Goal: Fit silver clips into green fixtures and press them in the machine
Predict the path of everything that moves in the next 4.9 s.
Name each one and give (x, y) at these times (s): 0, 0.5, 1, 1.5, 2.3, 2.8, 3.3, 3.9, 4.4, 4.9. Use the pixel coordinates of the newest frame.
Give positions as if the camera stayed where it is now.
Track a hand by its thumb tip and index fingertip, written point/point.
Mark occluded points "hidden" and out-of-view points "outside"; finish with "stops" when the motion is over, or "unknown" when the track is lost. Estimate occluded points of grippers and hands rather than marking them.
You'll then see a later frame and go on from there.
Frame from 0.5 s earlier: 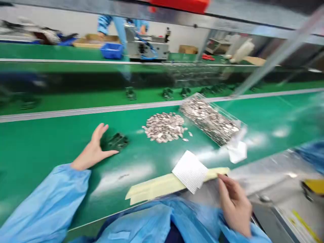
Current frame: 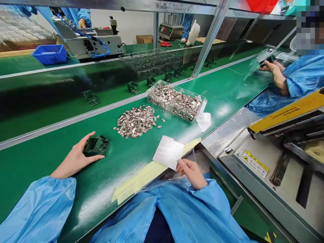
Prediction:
green plastic fixture: (97, 146) (148, 149) (173, 146) (172, 148) (168, 147) (168, 149) (169, 148) (167, 147) (169, 150) (168, 151)
small silver clip: (159, 127) (159, 127) (159, 127) (159, 127) (159, 127) (159, 127) (162, 128) (175, 150) hidden hidden
left hand: (104, 154)/(95, 133) (157, 160)/(145, 145) (178, 157)/(170, 139) (176, 157)/(172, 142) (174, 156)/(166, 141) (171, 158)/(167, 143) (171, 157)/(167, 142) (171, 155)/(165, 140) (168, 152)/(167, 143) (168, 151)/(167, 145)
right hand: (179, 158)/(178, 169) (178, 163)/(175, 170) (182, 166)/(182, 172) (176, 152)/(175, 150) (186, 129)/(189, 133) (187, 123)/(188, 126) (163, 128)/(164, 129) (175, 151)/(177, 146) (172, 150)/(176, 149) (171, 150)/(176, 149)

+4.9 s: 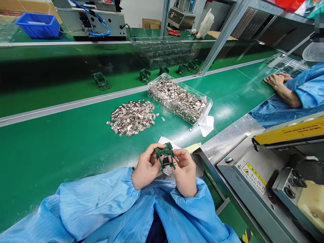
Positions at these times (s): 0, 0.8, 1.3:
right hand: (169, 156)/(174, 155) (190, 132)/(188, 131) (187, 133)/(191, 135)

